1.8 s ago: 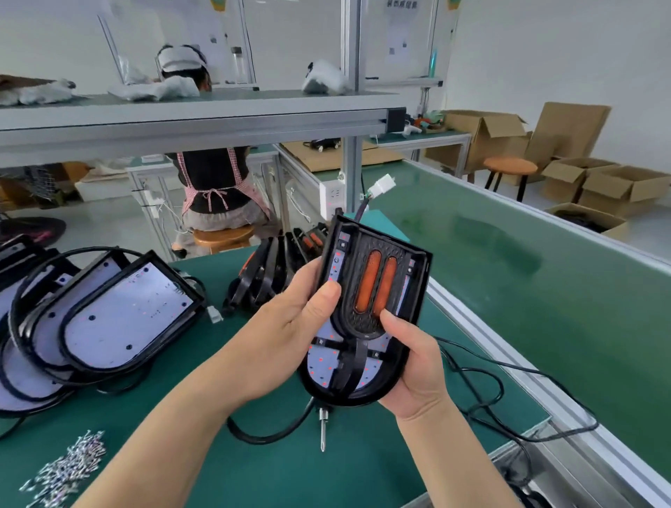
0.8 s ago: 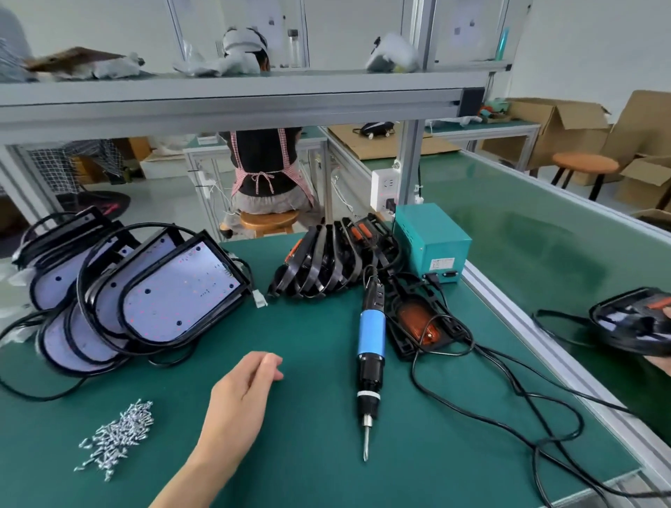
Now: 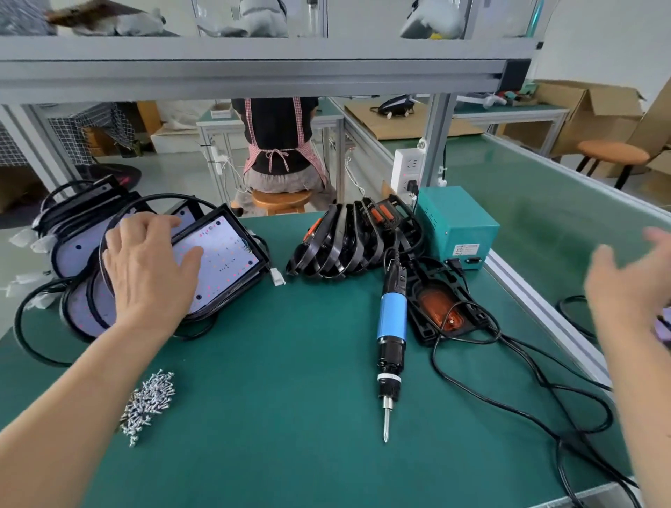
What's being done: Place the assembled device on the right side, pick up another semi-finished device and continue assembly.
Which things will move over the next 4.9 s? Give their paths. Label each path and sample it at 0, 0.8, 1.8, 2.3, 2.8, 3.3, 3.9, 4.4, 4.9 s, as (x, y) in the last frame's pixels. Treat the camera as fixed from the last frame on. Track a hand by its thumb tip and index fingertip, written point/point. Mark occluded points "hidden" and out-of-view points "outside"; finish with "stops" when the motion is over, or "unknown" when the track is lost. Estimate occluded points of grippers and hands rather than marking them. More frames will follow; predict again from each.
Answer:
black lamp housing with white LED board and cable: hidden (223, 265) (324, 390) (329, 381) (337, 385) (347, 395) stops
black cover frame with two orange strips: (440, 305) (444, 313) (345, 332) (329, 357) (336, 362) (346, 372) stops
blue and black electric screwdriver: (392, 320) (392, 320) (392, 320) (392, 320) (392, 320) (408, 318) (453, 321) (472, 319) (457, 315)

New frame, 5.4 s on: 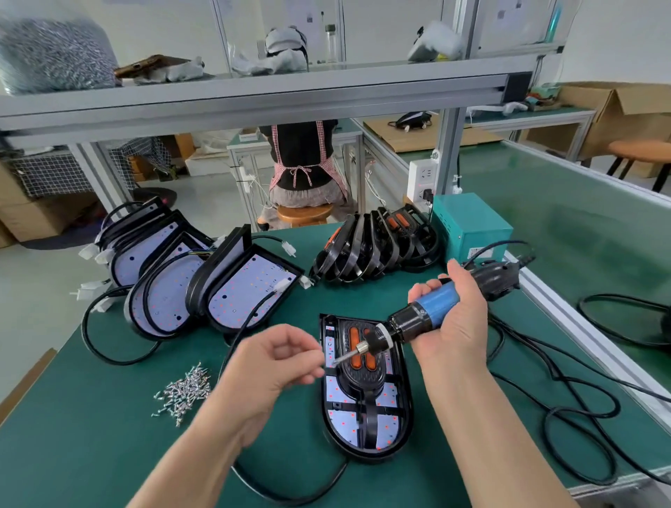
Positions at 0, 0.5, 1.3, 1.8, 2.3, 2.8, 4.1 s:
blue and black electric screwdriver: (440, 303) (464, 283) (474, 269) (461, 250) (447, 244) (419, 243) (414, 242)
small silver screw: (324, 366) (345, 345) (361, 341) (389, 335) (390, 337) (389, 339) hidden
left hand: (325, 363)/(318, 355) (343, 354)/(339, 345) (354, 346)/(351, 319) (372, 356)/(339, 334) (373, 355)/(344, 334) (375, 355)/(344, 332) (207, 375)/(213, 372)
right hand: (443, 261)/(443, 279) (472, 236)/(469, 253) (469, 230)/(478, 239) (448, 220)/(465, 231) (426, 222)/(443, 229) (397, 232)/(410, 232) (410, 191)/(411, 198)

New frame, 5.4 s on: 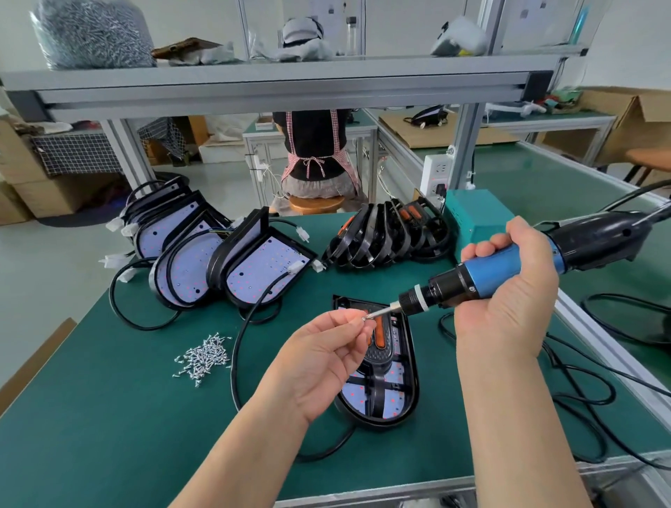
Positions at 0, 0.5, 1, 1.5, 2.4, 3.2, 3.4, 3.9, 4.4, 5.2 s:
blue and black electric screwdriver: (501, 269) (502, 274) (502, 278) (478, 273) (460, 279) (456, 287) (452, 285) (473, 271) (457, 280) (484, 276)
small silver screw: (366, 317) (369, 322) (370, 326) (408, 371) (400, 380) (401, 384) (398, 384) hidden hidden hidden
left hand: (364, 327)/(366, 319) (370, 329)/(368, 322) (377, 335)/(380, 316) (371, 339)/(329, 307) (381, 348)/(354, 335) (383, 348)/(356, 334) (383, 347)/(358, 337) (240, 320)/(246, 323) (221, 326)/(228, 327) (355, 349)/(360, 338)
right hand: (505, 220)/(504, 240) (504, 228)/(509, 247) (505, 234)/(508, 246) (449, 243)/(462, 253) (426, 256)/(440, 264) (421, 267)/(426, 266) (418, 266)/(432, 273) (464, 227)/(468, 236) (444, 238)/(453, 250) (485, 230)/(490, 246)

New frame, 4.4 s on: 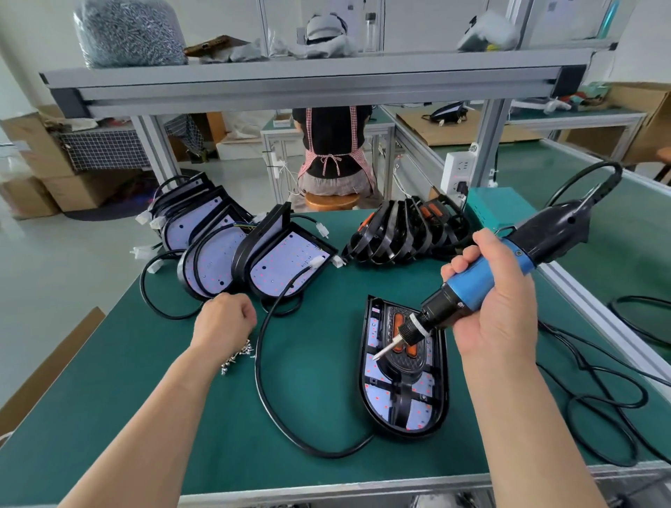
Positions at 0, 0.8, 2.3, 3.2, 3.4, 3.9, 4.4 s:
black cover frame with two orange strips: (405, 349) (405, 349) (405, 349) (404, 352) (404, 352) (405, 360) (406, 363)
blue and black electric screwdriver: (485, 277) (513, 273) (496, 281) (463, 284) (458, 285) (439, 284) (421, 289)
small silver screw: hidden (381, 332) (381, 356) (381, 376) stops
left hand: (245, 317)/(251, 318) (379, 342)/(385, 331) (362, 311)/(349, 313) (395, 328)/(373, 346) (396, 329)/(374, 347) (394, 339)/(376, 339) (389, 343)/(374, 347)
right hand: (473, 234)/(481, 246) (515, 226)/(521, 242) (487, 239)/(498, 253) (440, 251)/(450, 260) (431, 253)/(441, 263) (408, 254)/(418, 261) (381, 269)/(395, 276)

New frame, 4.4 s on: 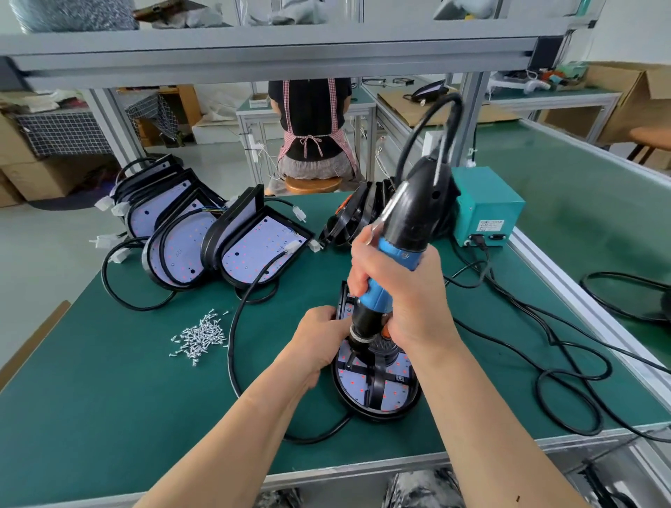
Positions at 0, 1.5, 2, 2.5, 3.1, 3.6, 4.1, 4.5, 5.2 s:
black cover frame with two orange strips: (380, 346) (368, 331) (368, 331) (368, 331) (368, 331) (368, 331) (374, 333) stops
blue and black electric screwdriver: (391, 270) (456, 263) (458, 266) (461, 255) (474, 247) (468, 227) (402, 198) (400, 202) (387, 209)
small silver screw: hidden hidden hidden (327, 307) (347, 310) (346, 292) (342, 291) stops
left hand: (365, 326)/(351, 330) (230, 306)/(227, 310) (218, 314)/(225, 312) (327, 315)/(322, 307) (347, 321)/(346, 307) (338, 312)/(332, 276) (373, 316)/(344, 304) (373, 318)/(351, 304) (368, 317)/(357, 300)
right hand: (350, 250)/(364, 258) (455, 213)/(458, 230) (456, 215)/(458, 232) (466, 204)/(468, 221) (483, 194)/(481, 214) (469, 178)/(473, 195) (382, 163)/(395, 182) (378, 168)/(391, 186) (362, 187)/(373, 199)

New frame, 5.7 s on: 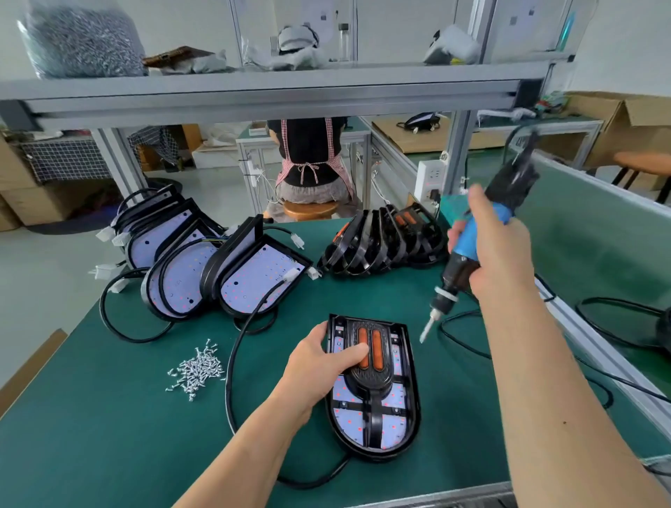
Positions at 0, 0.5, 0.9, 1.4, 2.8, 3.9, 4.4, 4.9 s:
black lamp housing with white LED board and cable: (372, 385) (373, 384) (373, 384) (361, 386) (347, 355) (614, 296) (576, 293) (644, 280)
black cover frame with two orange strips: (371, 364) (372, 364) (372, 364) (357, 364) (355, 334) (634, 289) (595, 289) (657, 267)
blue and black electric screwdriver: (477, 233) (471, 291) (474, 303) stops
left hand: (367, 347)/(351, 331) (250, 329)/(232, 319) (272, 281)/(276, 283) (289, 284)/(293, 281) (335, 317)/(344, 328) (336, 325)/(347, 324) stops
right hand: (466, 190)/(466, 210) (446, 297)/(470, 294) (429, 319)/(446, 302) (386, 347)/(387, 365) (383, 309)/(368, 325) outside (630, 314)/(643, 327) (629, 302)/(642, 308)

